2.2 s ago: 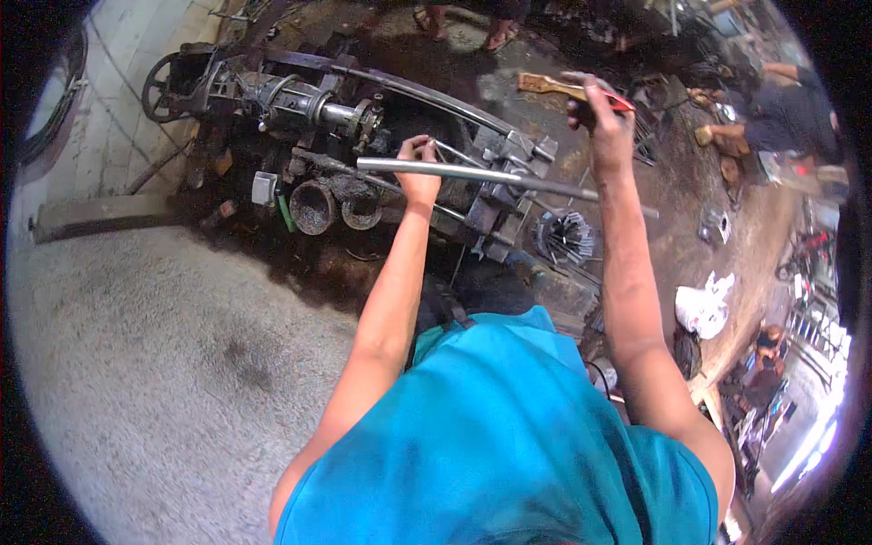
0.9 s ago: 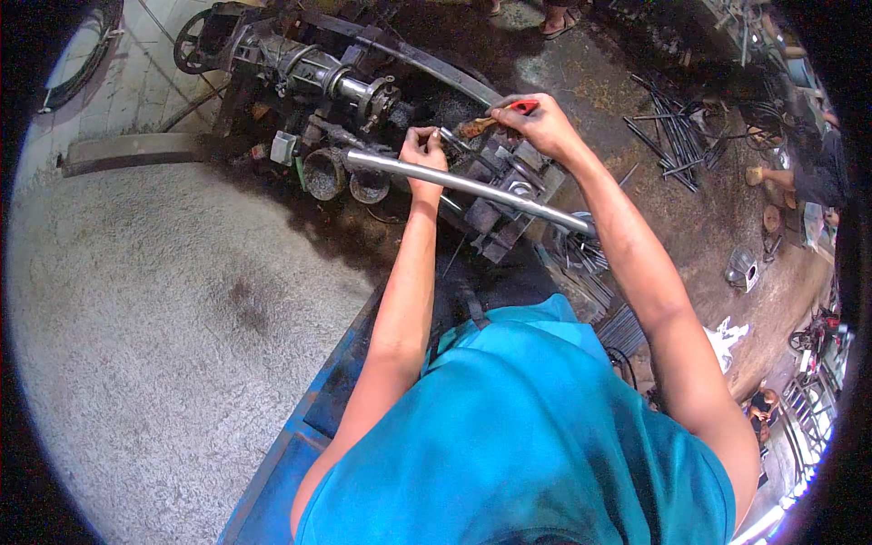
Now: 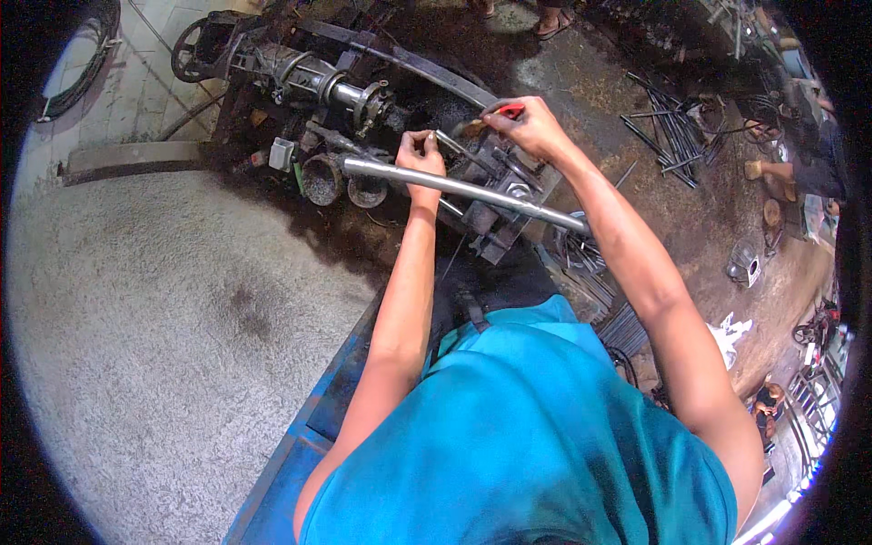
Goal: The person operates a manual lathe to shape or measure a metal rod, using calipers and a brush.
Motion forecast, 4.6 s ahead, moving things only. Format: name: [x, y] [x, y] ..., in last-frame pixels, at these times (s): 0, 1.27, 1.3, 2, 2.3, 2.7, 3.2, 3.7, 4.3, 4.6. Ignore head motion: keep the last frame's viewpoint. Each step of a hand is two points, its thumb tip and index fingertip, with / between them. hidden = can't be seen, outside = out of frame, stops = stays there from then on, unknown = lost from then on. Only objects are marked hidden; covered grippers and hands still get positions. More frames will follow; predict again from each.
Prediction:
red-handled wooden brush: [490, 119] [463, 131] [467, 123] [472, 127] [467, 129] [371, 187] [332, 188] stops
thin metal rod: hidden [454, 258] [454, 258] [454, 258] [454, 258] [454, 258] [453, 255] [452, 253] [203, 94] [215, 75]
left hand: [431, 134]/[429, 135] [409, 161]/[408, 158] [409, 161]/[408, 158] [361, 181]/[356, 180] [356, 185]/[348, 180] [305, 199]/[298, 194] [311, 179]/[325, 176] [275, 163]/[262, 147] [201, 26]/[198, 22] [198, 32]/[200, 29]
right hand: [488, 120]/[486, 117] [467, 125]/[463, 122] [470, 123]/[467, 119] [474, 132]/[472, 126] [464, 127]/[463, 120] [363, 189]/[361, 178] [425, 228]/[442, 223] [430, 297]/[435, 298] [205, 118]/[218, 98] [217, 95]/[228, 78]

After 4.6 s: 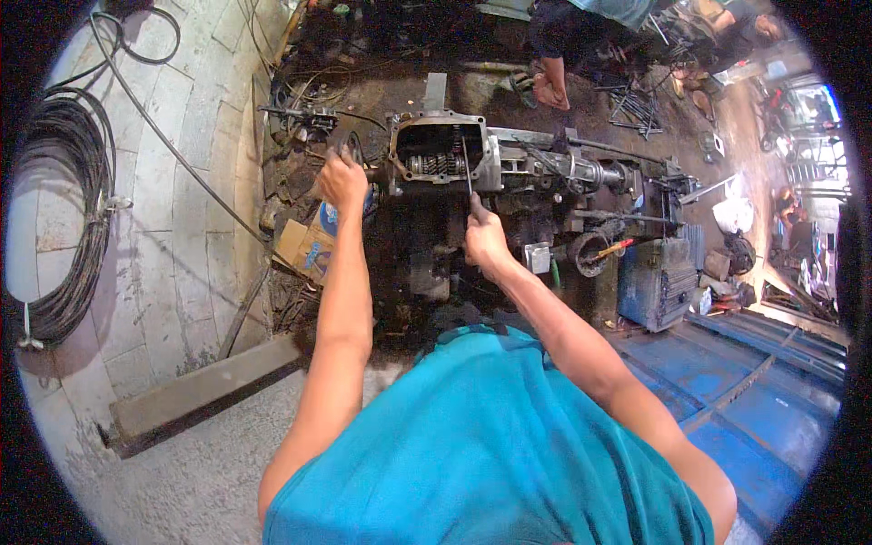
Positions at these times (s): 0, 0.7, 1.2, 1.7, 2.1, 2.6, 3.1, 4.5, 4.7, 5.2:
thin metal rod: [470, 188] [466, 193] [457, 194] [645, 306] [646, 259] [683, 200] [679, 165] stops
long steel bar handle of the carriage vise: [708, 189] [708, 189] [708, 189] [708, 189] [708, 189] [708, 189] [687, 184] stops
left hand: [344, 150]/[329, 151] [340, 139]/[333, 154] [336, 146]/[335, 151] [466, 295]/[465, 291] [561, 284]/[552, 279] [583, 227]/[569, 205] [569, 153]/[553, 138] [564, 165]/[558, 151] stops
right hand: [472, 215]/[468, 194] [472, 208]/[467, 198] [459, 213]/[450, 205] [634, 304]/[634, 306] [647, 280]/[645, 288] [685, 219]/[681, 219] [667, 159]/[660, 167] stops

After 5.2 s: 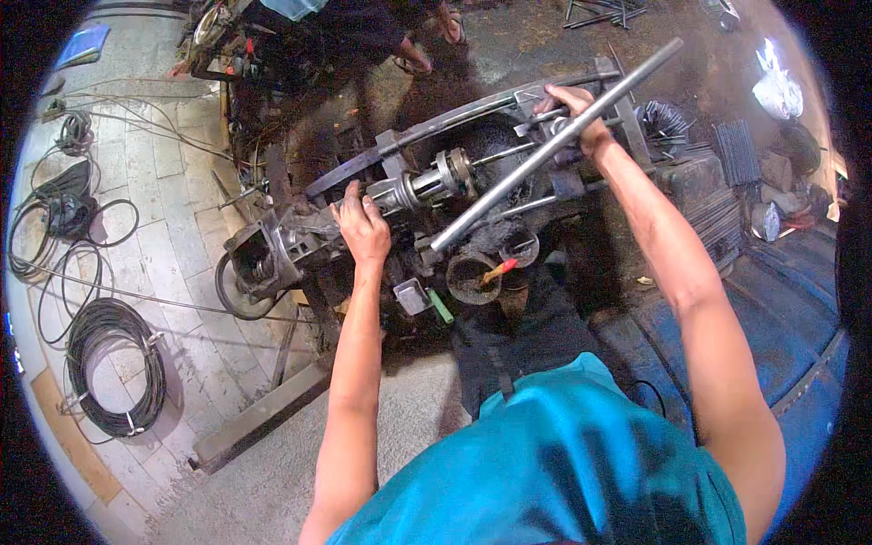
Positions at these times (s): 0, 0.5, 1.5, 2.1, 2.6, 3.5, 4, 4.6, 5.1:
long steel bar handle of the carriage vise: [560, 140] [594, 148] [588, 168] [588, 172] [595, 177] [583, 164] [587, 170] [578, 165] [581, 158]
green lever handle: [440, 307] [440, 307] [428, 284] [434, 292] [438, 305] [441, 305] [443, 304] [442, 315] [442, 311]
left hand: [367, 200]/[356, 183] [384, 242]/[346, 234] [443, 274]/[434, 268] [431, 287]/[435, 279] [441, 299]/[440, 300] [490, 304]/[446, 299] [492, 303]/[450, 295] [462, 309]/[439, 308] [452, 310]/[451, 311]
right hand: [549, 88]/[547, 110] [596, 106]/[607, 88] [557, 115]/[566, 74] [550, 112]/[559, 74] [551, 119]/[557, 77] [545, 114]/[551, 70] [545, 115]/[551, 73] [545, 112]/[551, 71] [546, 107]/[555, 67]

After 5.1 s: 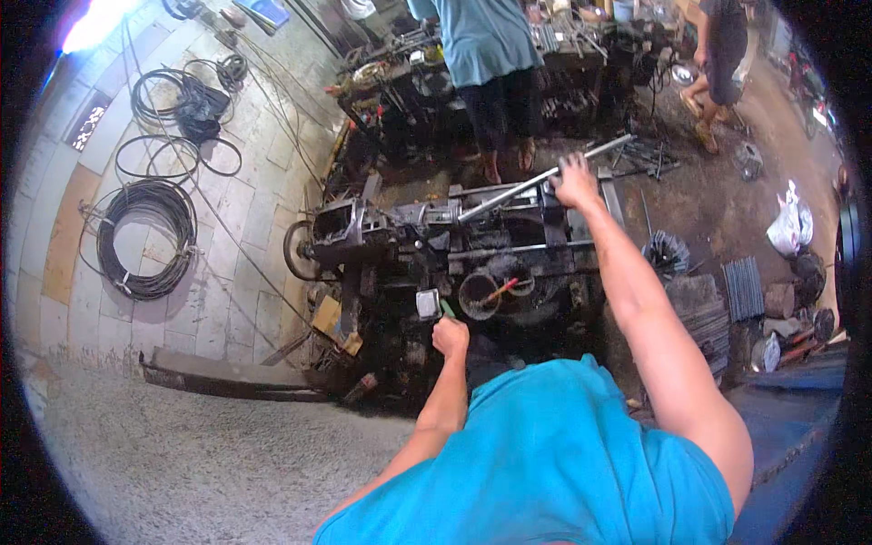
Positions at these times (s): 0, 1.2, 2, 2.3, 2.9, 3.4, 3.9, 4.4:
left hand: [454, 319]/[452, 325] [480, 333]/[445, 318] stops

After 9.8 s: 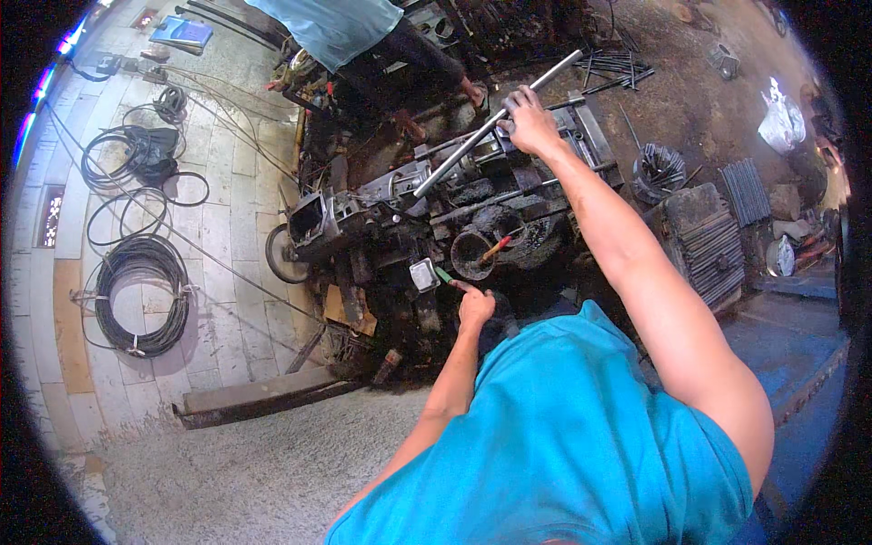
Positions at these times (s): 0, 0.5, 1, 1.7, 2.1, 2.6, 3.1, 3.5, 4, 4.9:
thin metal rod: hidden hidden hidden hidden hidden hidden [589, 179] [592, 171] [602, 271] [316, 267]
right hand: [502, 123]/[505, 100] [504, 122]/[509, 101] [500, 123]/[505, 100] [500, 123]/[503, 100] [500, 124]/[504, 101] [501, 124]/[503, 100] [542, 228]/[544, 219] [593, 217]/[607, 208] [597, 308]/[600, 309] [323, 251]/[321, 251]

